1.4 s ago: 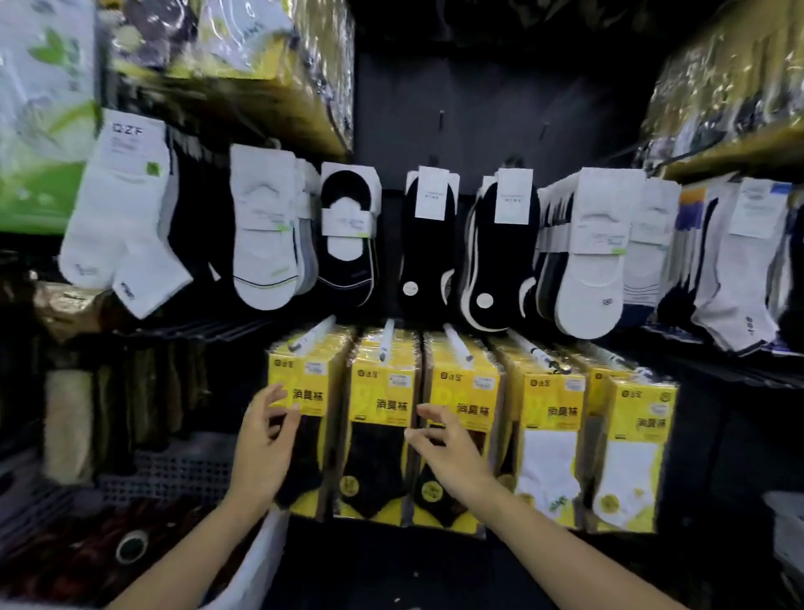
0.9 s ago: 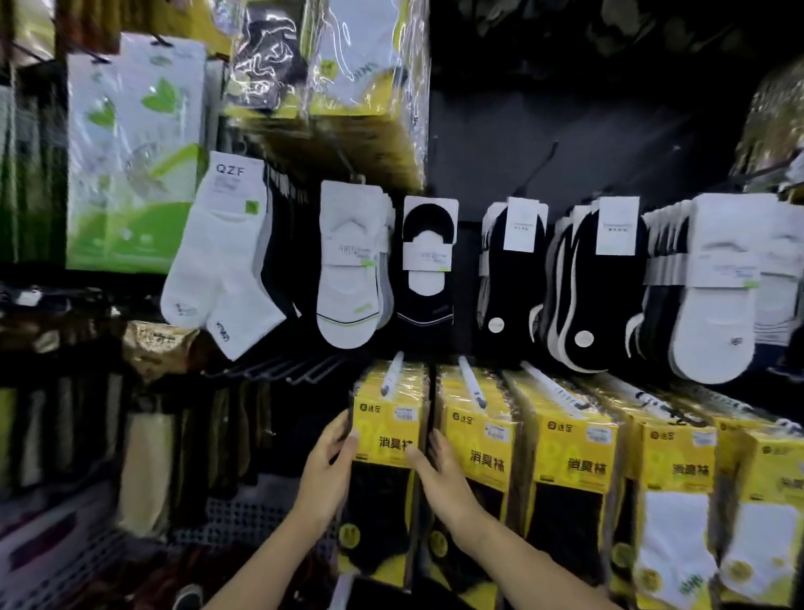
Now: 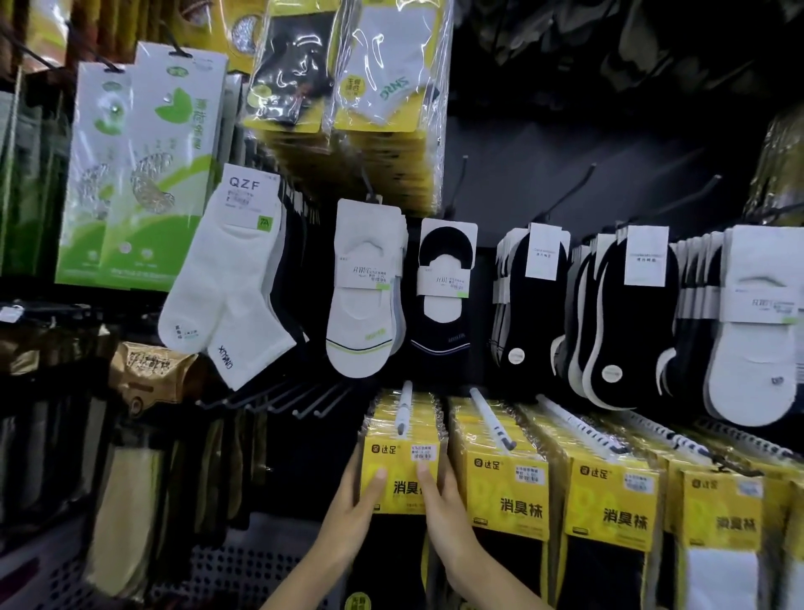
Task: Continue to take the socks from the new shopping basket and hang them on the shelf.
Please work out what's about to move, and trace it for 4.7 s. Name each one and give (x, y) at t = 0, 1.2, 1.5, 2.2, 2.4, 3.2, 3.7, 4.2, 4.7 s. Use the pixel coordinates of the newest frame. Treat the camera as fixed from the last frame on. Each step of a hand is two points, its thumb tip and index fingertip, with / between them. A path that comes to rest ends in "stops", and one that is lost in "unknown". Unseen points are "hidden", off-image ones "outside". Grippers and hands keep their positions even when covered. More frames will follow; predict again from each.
bunch of yellow packs of black socks: (505, 541) (501, 542) (495, 537) (507, 551) (516, 541) (481, 540) stops
bunch of yellow packs of white socks: (721, 553) (721, 553) (721, 553) (721, 553) (721, 553) (721, 553) (721, 553) (721, 553) (723, 571)
left hand: (388, 466)/(371, 433) (495, 487)/(451, 448) (487, 491)/(447, 457) (513, 487)/(471, 430) (549, 487)/(517, 435) (588, 487)/(547, 450) (587, 543)/(547, 510) (680, 516)/(651, 467) (707, 498)/(646, 459)
right hand: (418, 453)/(435, 443) (529, 467)/(537, 449) (524, 485)/(525, 478) (534, 488)/(554, 442) (580, 505)/(572, 466) (633, 483)/(626, 464) (632, 534)/(624, 518) (753, 535)/(741, 500) (744, 497)/(738, 478)

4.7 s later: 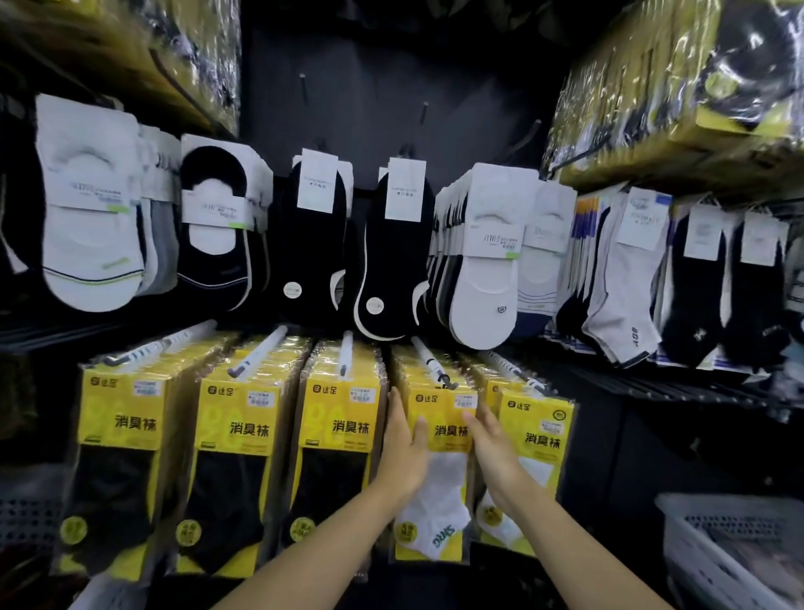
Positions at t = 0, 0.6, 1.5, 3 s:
left hand: (425, 410)/(394, 382) (417, 487)/(384, 454) (554, 440)/(529, 387) (515, 394)/(475, 371)
right hand: (461, 407)/(474, 394) (439, 473)/(457, 446) (568, 428)/(566, 410) (551, 398)/(522, 396)

